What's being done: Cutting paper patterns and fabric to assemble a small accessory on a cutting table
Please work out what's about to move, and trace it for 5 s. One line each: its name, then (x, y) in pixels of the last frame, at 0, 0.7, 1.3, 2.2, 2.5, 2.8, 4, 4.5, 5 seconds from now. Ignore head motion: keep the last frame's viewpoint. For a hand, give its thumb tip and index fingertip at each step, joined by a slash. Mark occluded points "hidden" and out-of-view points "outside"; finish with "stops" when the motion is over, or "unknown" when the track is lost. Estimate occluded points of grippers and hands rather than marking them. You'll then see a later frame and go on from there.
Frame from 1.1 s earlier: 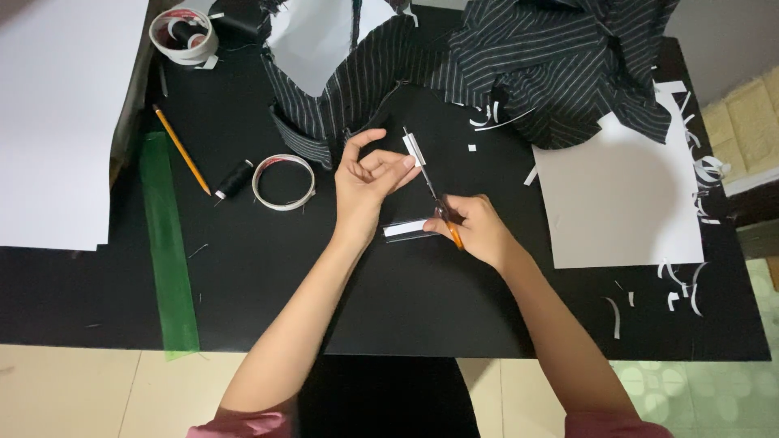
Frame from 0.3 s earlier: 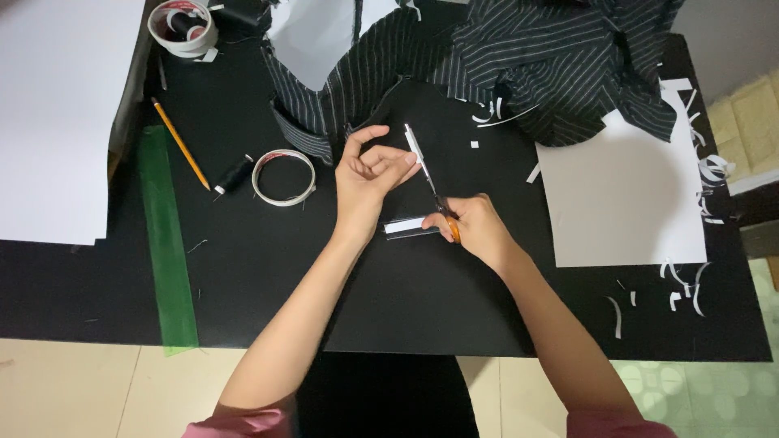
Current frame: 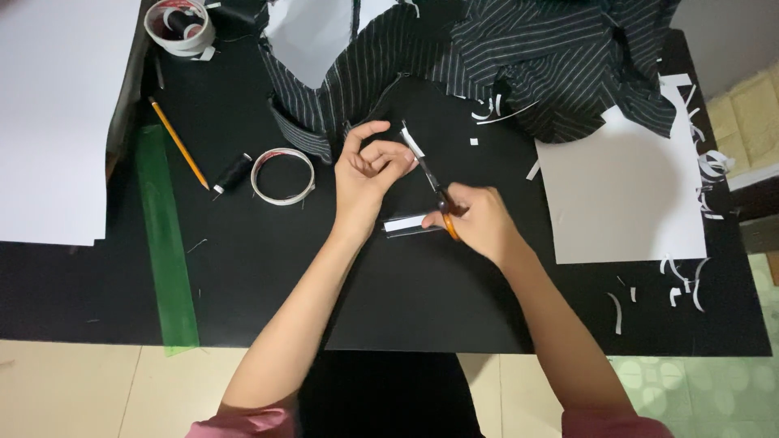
orange-handled scissors: (439, 192) (484, 156) (473, 170) stops
short white tape piece: (414, 154) (421, 171) (435, 186) (396, 227) (397, 226) (398, 226) (405, 231) stops
narrow white tape sliver: (413, 144) (453, 131) (449, 133) (449, 133) (449, 133) (449, 133) (449, 133) (447, 132) (451, 122)
left hand: (412, 156)/(387, 125) (395, 172)/(410, 141) (403, 188)/(420, 151) (378, 267)/(384, 233) (373, 267)/(383, 233) (375, 267)/(388, 232) (371, 266)/(388, 236) (373, 264)/(385, 235) (369, 260)/(381, 229)
right hand: (426, 221)/(446, 217) (488, 175)/(516, 151) (443, 188)/(442, 187) (419, 213)/(409, 220) (419, 212)/(411, 218) (418, 212)/(410, 220) (474, 167)/(488, 175) (449, 136)/(452, 127) (457, 124)/(456, 127)

